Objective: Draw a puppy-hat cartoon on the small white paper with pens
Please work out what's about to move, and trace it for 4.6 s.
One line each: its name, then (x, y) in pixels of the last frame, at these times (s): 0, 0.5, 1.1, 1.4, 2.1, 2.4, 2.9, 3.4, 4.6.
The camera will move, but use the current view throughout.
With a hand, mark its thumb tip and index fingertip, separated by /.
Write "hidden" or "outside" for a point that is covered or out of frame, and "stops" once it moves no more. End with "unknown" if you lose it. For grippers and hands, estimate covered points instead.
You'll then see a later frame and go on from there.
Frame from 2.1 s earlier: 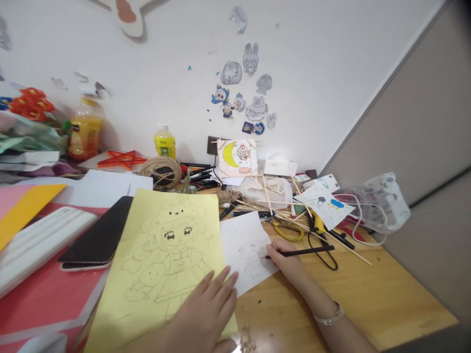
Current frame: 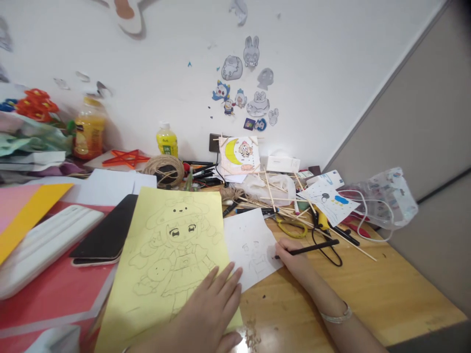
black pencil: (305, 250) (304, 250) (303, 250) (303, 250) (305, 251) (304, 251) (326, 252) (305, 261) (316, 264)
right hand: (276, 245)/(281, 260) (274, 249)/(282, 263) (273, 250)/(282, 265) (275, 249)/(283, 264) (273, 244)/(283, 258) (275, 245)/(285, 257) (287, 230)/(289, 246) (266, 245)/(269, 255) (277, 236)/(275, 239)

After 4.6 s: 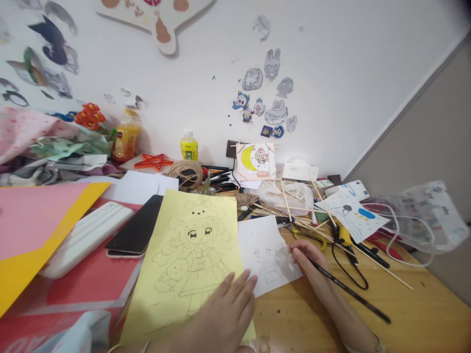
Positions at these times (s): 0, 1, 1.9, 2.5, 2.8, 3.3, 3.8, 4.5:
black pencil: (338, 282) (314, 262) (317, 261) (316, 260) (315, 259) (335, 262) (303, 284) (295, 285)
left hand: (257, 348)/(257, 299) (262, 349)/(265, 311) (258, 346)/(265, 312) (253, 343)/(264, 313) (245, 337)/(264, 312) (248, 334)/(257, 316) (250, 326)/(255, 308) (256, 337)/(257, 300)
right hand: (294, 247)/(291, 249) (280, 262)/(294, 277) (283, 261)/(296, 275) (285, 263)/(298, 277) (288, 265)/(300, 276) (297, 247)/(301, 261) (282, 262)/(277, 243) (279, 259)/(273, 242)

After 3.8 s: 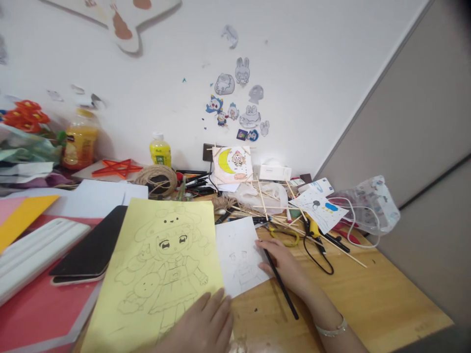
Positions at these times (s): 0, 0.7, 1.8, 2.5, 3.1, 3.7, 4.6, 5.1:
black pencil: (280, 280) (273, 283) (290, 268) (288, 272) (288, 269) (289, 268) (286, 277) (283, 271)
left hand: (228, 332)/(233, 313) (235, 343)/(236, 305) (233, 352)/(243, 316) outside/(244, 318) outside/(244, 316) outside/(244, 316) outside/(244, 316) outside/(244, 316)
right hand: (260, 262)/(255, 244) (257, 260)/(252, 244) (251, 261)/(261, 273) (249, 262)/(262, 276) (252, 260)/(265, 274) (254, 264)/(265, 276) (248, 270)/(258, 282) (248, 271)/(256, 283)

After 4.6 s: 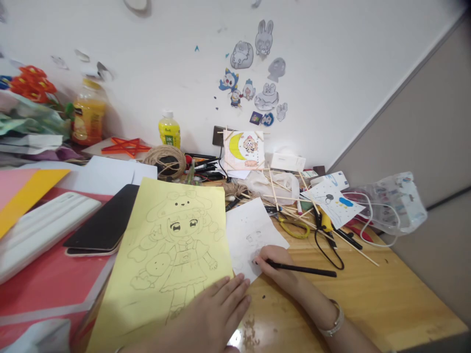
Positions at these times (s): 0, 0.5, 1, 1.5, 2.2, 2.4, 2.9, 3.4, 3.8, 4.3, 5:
black pencil: (296, 268) (293, 262) (293, 254) (295, 253) (298, 256) (298, 255) (302, 254) (298, 258) stops
left hand: (238, 348)/(252, 300) (237, 349)/(251, 301) (234, 345)/(254, 301) (231, 346)/(256, 301) (232, 344)/(257, 301) stops
right hand: (256, 257)/(266, 270) (256, 258)/(264, 270) (258, 256)/(268, 268) (263, 256)/(274, 268) (265, 254)/(276, 266) (264, 257)/(273, 269) (266, 253)/(277, 265) (264, 251)/(275, 262) (265, 251)/(276, 262) (261, 251)/(268, 264) (259, 250)/(267, 261)

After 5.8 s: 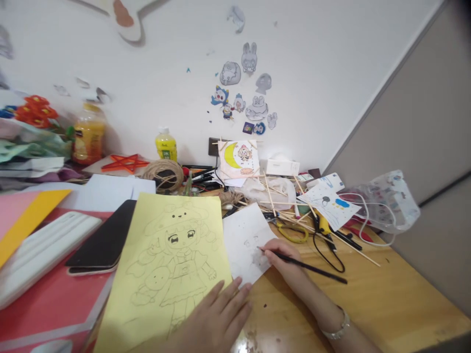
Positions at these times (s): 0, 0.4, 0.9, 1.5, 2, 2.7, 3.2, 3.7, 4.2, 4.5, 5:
black pencil: (302, 265) (295, 261) (291, 262) (294, 258) (293, 259) (292, 260) (298, 286) (292, 272) stops
right hand: (265, 251)/(264, 255) (258, 258)/(265, 271) (258, 256)/(273, 272) (262, 255)/(273, 272) (261, 256)/(274, 270) (261, 259)/(273, 274) (260, 265)/(262, 271) (259, 263)/(268, 280) (256, 265)/(266, 282) (258, 265)/(266, 282) (259, 266)/(270, 282)

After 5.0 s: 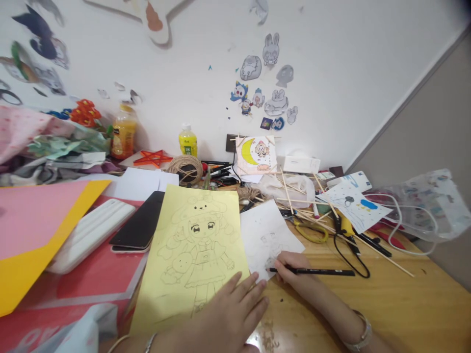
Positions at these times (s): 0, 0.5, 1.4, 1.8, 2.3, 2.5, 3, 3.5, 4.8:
black pencil: (311, 272) (308, 269) (305, 272) (307, 269) (307, 266) (307, 265) (307, 266) (309, 267) (311, 262)
left hand: (266, 352)/(269, 303) (259, 349)/(269, 305) (253, 347)/(269, 301) (254, 345)/(268, 303) (252, 345)/(271, 302) stops
right hand: (275, 261)/(286, 277) (273, 261)/(279, 276) (271, 264)/(276, 279) (272, 262)/(279, 278) (274, 261)/(283, 277) (275, 261)/(284, 277) (274, 262)/(282, 278) (274, 260)/(282, 275) (280, 257)/(289, 273)

